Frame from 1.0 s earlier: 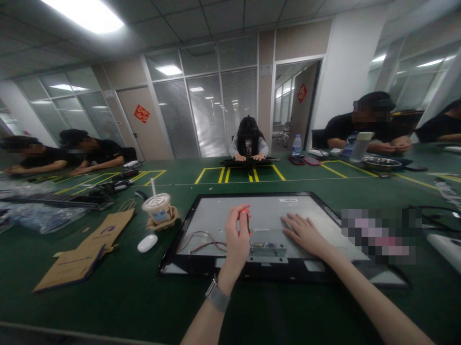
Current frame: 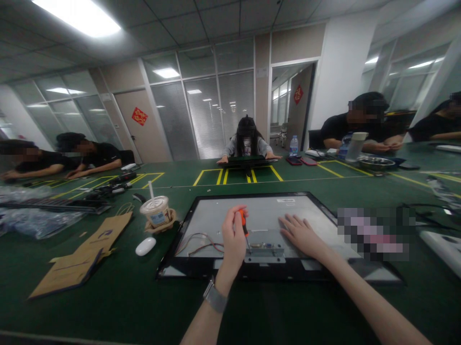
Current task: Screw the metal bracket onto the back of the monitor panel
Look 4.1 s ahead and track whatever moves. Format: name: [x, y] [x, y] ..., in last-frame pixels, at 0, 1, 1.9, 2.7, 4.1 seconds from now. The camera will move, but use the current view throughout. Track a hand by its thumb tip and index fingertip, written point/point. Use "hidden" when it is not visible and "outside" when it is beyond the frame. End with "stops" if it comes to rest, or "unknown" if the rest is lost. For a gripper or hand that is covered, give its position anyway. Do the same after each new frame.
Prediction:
left hand: [238, 212]/[246, 209] [249, 215]/[250, 212] unknown

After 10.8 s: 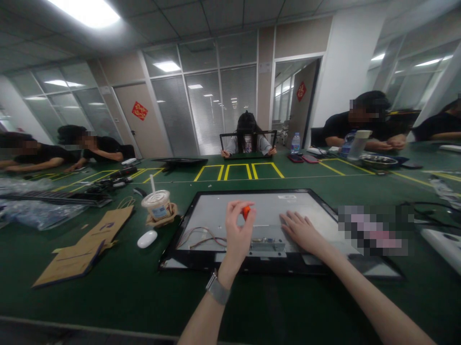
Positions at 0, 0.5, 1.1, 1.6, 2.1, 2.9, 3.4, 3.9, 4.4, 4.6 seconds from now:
left hand: [250, 209]/[254, 205] [248, 208]/[254, 207] [245, 206]/[249, 205] [250, 207]/[252, 207] [251, 208]/[254, 204] [243, 206]/[251, 205] [244, 206]/[249, 203] [245, 206]/[246, 203] [247, 206]/[248, 204] [240, 206]/[247, 201]

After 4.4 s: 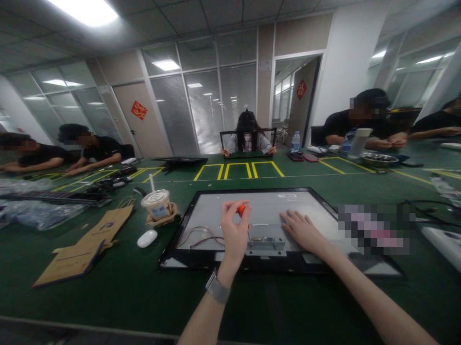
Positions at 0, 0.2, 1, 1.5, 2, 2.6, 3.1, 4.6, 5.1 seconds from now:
left hand: [247, 205]/[248, 203] [239, 205]/[247, 200] [246, 205]/[248, 203] [247, 206]/[250, 204] [248, 207]/[252, 203] [246, 205]/[251, 202] [238, 205]/[246, 201] [243, 205]/[246, 202] [234, 204]/[241, 200]

